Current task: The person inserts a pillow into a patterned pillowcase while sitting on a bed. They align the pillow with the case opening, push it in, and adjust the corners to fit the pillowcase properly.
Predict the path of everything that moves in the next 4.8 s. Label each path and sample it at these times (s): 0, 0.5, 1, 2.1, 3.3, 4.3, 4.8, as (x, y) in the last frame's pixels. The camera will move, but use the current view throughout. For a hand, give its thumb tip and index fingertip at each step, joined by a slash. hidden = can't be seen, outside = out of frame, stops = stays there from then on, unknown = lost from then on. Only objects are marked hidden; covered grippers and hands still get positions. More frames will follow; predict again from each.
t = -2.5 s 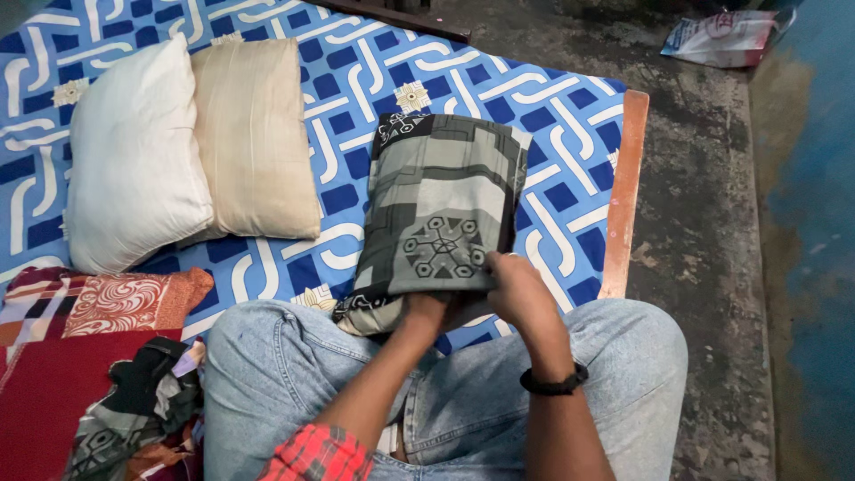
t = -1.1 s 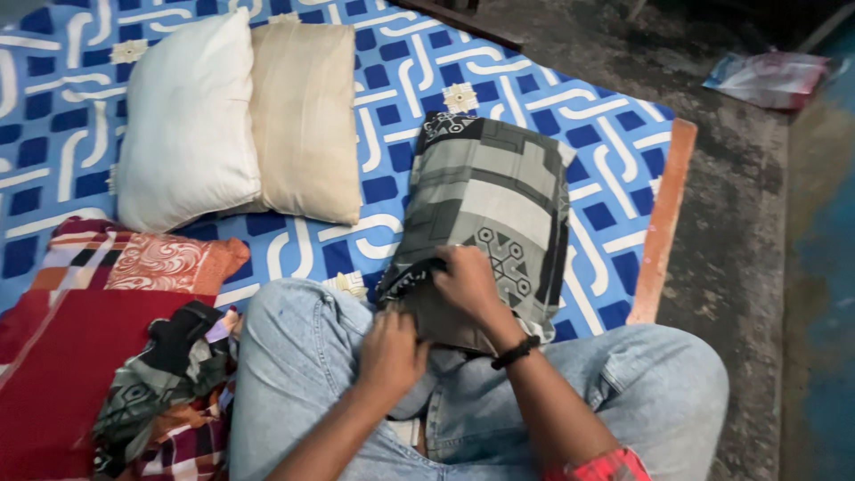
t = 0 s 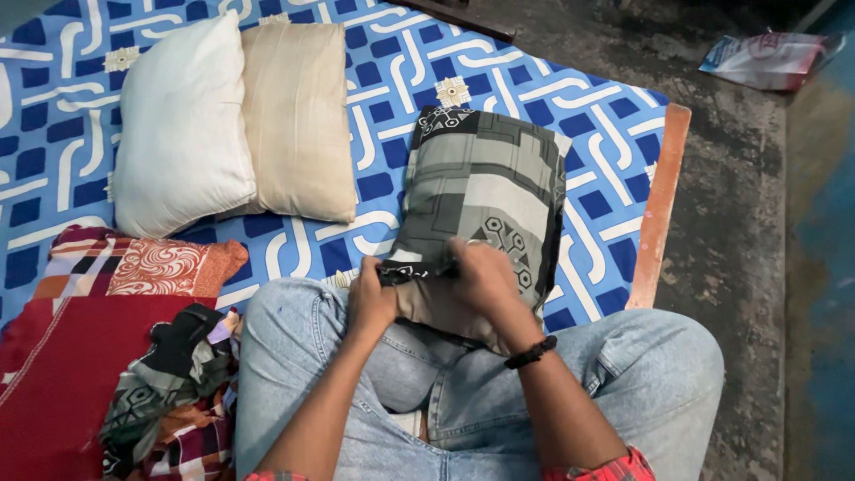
grey and black patterned pillowcase: (478, 207) (470, 203) (478, 177) (494, 132) (491, 164) (480, 180) (464, 190)
tan pillow: (441, 307) (455, 304) (485, 238) hidden outside (499, 24) (414, 44)
left hand: (389, 283)/(379, 264) (366, 274)/(369, 260) (335, 199)/(343, 166) outside outside outside outside
right hand: (461, 274)/(454, 248) (537, 287)/(532, 279) (632, 232)/(636, 221) outside outside outside (492, 27)/outside

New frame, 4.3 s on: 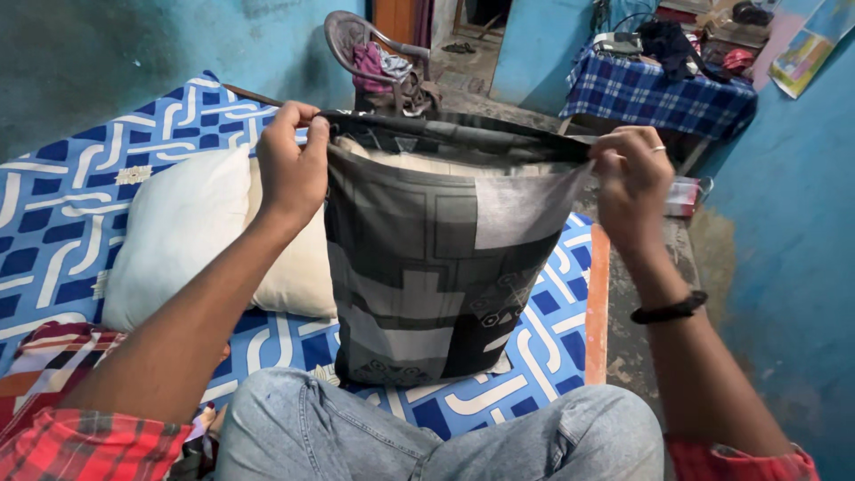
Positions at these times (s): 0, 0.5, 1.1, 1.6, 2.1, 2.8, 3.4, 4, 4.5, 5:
grey and black patterned pillowcase: (441, 254) (430, 257) (440, 250) (445, 257) (437, 257) (438, 265) (430, 265) (545, 276) (428, 305) (413, 302)
tan pillow: (448, 163) (399, 172) hidden hidden hidden hidden hidden hidden hidden hidden
left hand: (327, 115)/(322, 120) (351, 117)/(340, 133) (365, 158)/(334, 150) (323, 167)/(320, 156) (317, 177)/(305, 159) (329, 230)/(334, 197) (357, 215)/(355, 214) (507, 339)/(492, 295) (416, 354)/(404, 327) (417, 302)/(409, 267)
right hand: (596, 152)/(600, 145) (444, 164)/(469, 133) (576, 150)/(576, 143) (598, 179)/(605, 162) (565, 190)/(573, 180) (557, 234)/(575, 200) (526, 262)/(571, 224) (526, 290)/(498, 282) (565, 276)/(569, 277) (419, 314)/(424, 278)

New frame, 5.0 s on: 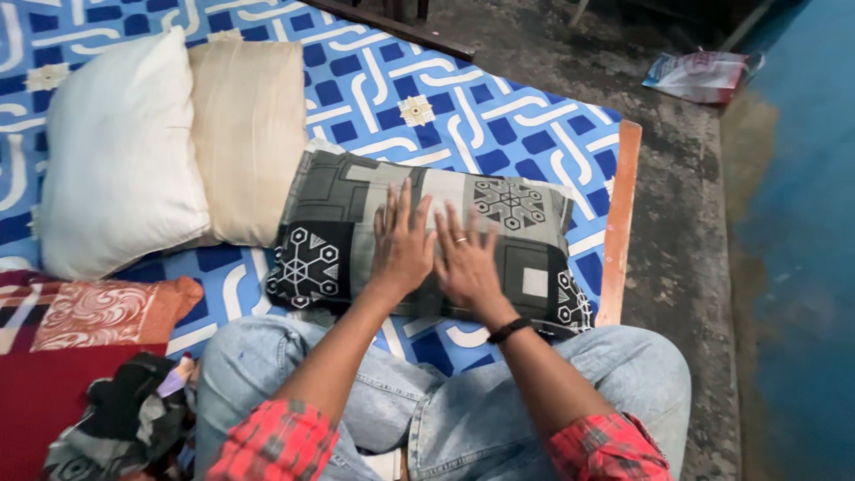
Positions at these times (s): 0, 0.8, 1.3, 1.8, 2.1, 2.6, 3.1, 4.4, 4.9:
grey and black patterned pillowcase: (427, 240) (441, 229) (424, 226) (119, 362) outside outside outside (6, 361) (6, 361)
grey and black patterned pillowcase: (120, 417) (120, 417) (120, 417) (120, 417) (120, 417) (120, 417) (120, 417) (83, 264) (393, 250)
left hand: (432, 239)/(421, 197) (345, 214)/(321, 221) (317, 223)/(311, 212) outside outside outside outside outside (287, 229)/(305, 220)
right hand: (435, 254)/(441, 211) (523, 225)/(575, 239) (514, 208)/(533, 202) (281, 242)/(290, 212) (23, 296)/(55, 252) (92, 408)/(52, 347) (99, 341)/(99, 313) (405, 327)/(398, 283) (463, 255)/(457, 242)

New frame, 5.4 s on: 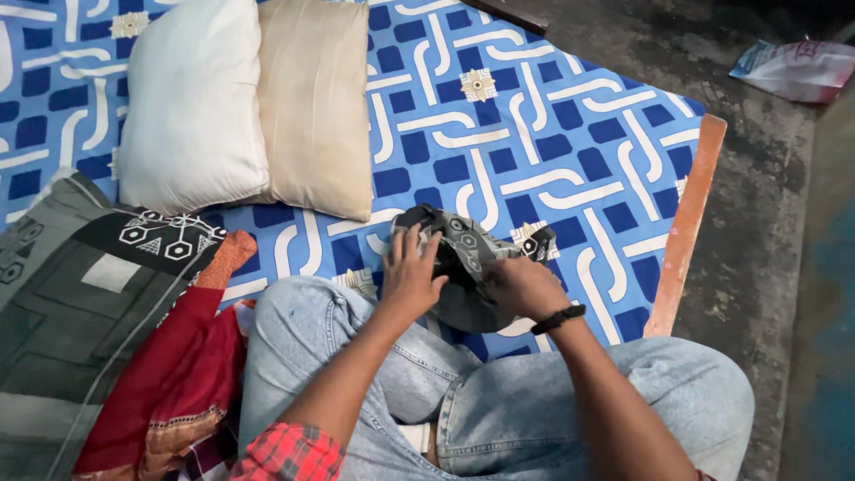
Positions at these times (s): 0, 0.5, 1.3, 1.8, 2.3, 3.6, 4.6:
grey and black patterned pillowcase: (468, 267) (476, 275) (522, 278) (542, 279) (537, 278) (511, 221) (540, 231)
left hand: (444, 279)/(436, 234) (427, 245)/(423, 238) (454, 283)/(445, 255) (423, 274)/(418, 247) (407, 257)/(389, 248) (399, 265)/(396, 263) (459, 290)/(468, 273)
right hand: (486, 287)/(484, 279) (527, 270)/(536, 274) (601, 208)/(613, 208) (655, 217)/(660, 214) (659, 234)/(659, 219) (628, 276)/(622, 284) (507, 300)/(497, 244)

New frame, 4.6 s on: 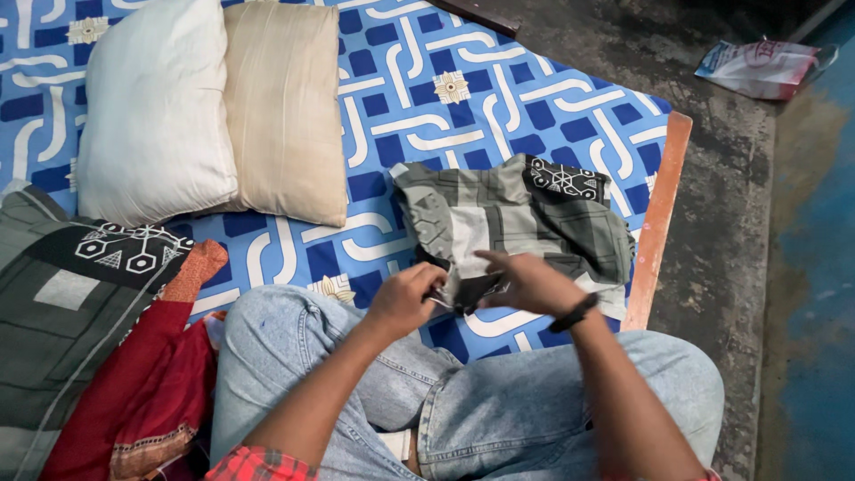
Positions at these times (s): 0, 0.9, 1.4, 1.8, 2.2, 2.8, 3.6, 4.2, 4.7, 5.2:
grey and black patterned pillowcase: (514, 234) (512, 233) (513, 235) (517, 232) (520, 234) (523, 238) (518, 274) (498, 266) stops
left hand: (434, 297)/(443, 279) (422, 265)/(417, 257) (436, 282)/(433, 265) (417, 265)/(419, 247) (448, 298)/(451, 295) (425, 277)/(419, 251) (397, 263)/(402, 245) (350, 240)/(349, 227) (399, 295)/(393, 287) (411, 298)/(408, 274)
right hand: (483, 306)/(471, 249) (447, 308)/(466, 318) (445, 272)/(443, 279) (466, 247)/(473, 262) (485, 236)/(487, 253) (438, 305)/(442, 291) (475, 354)/(476, 346) (533, 281)/(540, 257) (527, 288)/(530, 286) (507, 275)/(514, 259)

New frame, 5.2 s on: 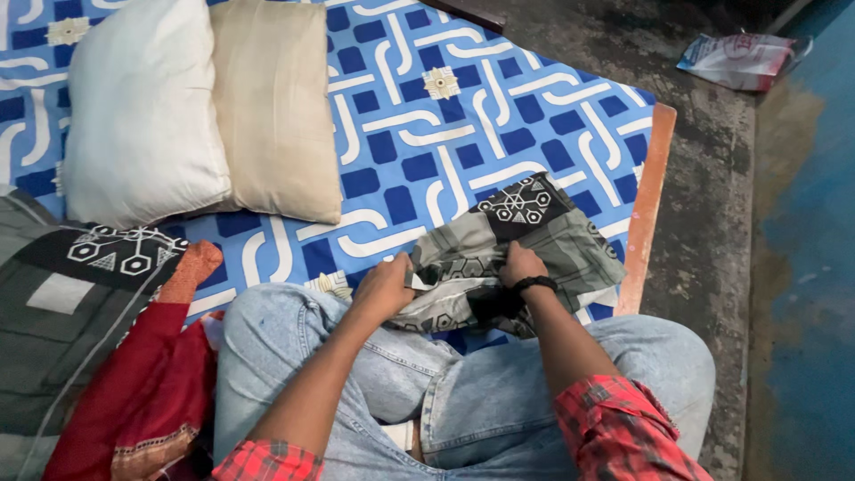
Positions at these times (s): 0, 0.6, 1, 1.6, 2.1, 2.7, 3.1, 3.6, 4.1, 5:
grey and black patterned pillowcase: (501, 257) (515, 260) (466, 276) (435, 270) (439, 302) (445, 138) (452, 174) (445, 183) (452, 200) (452, 200)
beige pillow: (274, 110) (274, 110) (274, 110) (274, 110) (274, 110) (274, 110) (274, 110) (274, 110) (274, 110) (315, 128)
left hand: (410, 291)/(407, 267) (413, 313)/(426, 300) (407, 303)/(404, 277) (415, 303)/(413, 274) (413, 301)/(402, 299) (358, 210)/(358, 186) (372, 234)/(368, 228) (368, 229)/(366, 223) (384, 229)/(362, 220) (353, 190)/(358, 188)
right hand: (504, 267)/(510, 250) (522, 262)/(555, 230) (478, 267)/(455, 245) (468, 266)/(467, 252) (485, 289)/(477, 283) (531, 192)/(528, 169) (536, 235)/(541, 232) (519, 228)/(520, 222) (516, 260)/(527, 258) (488, 220)/(477, 223)

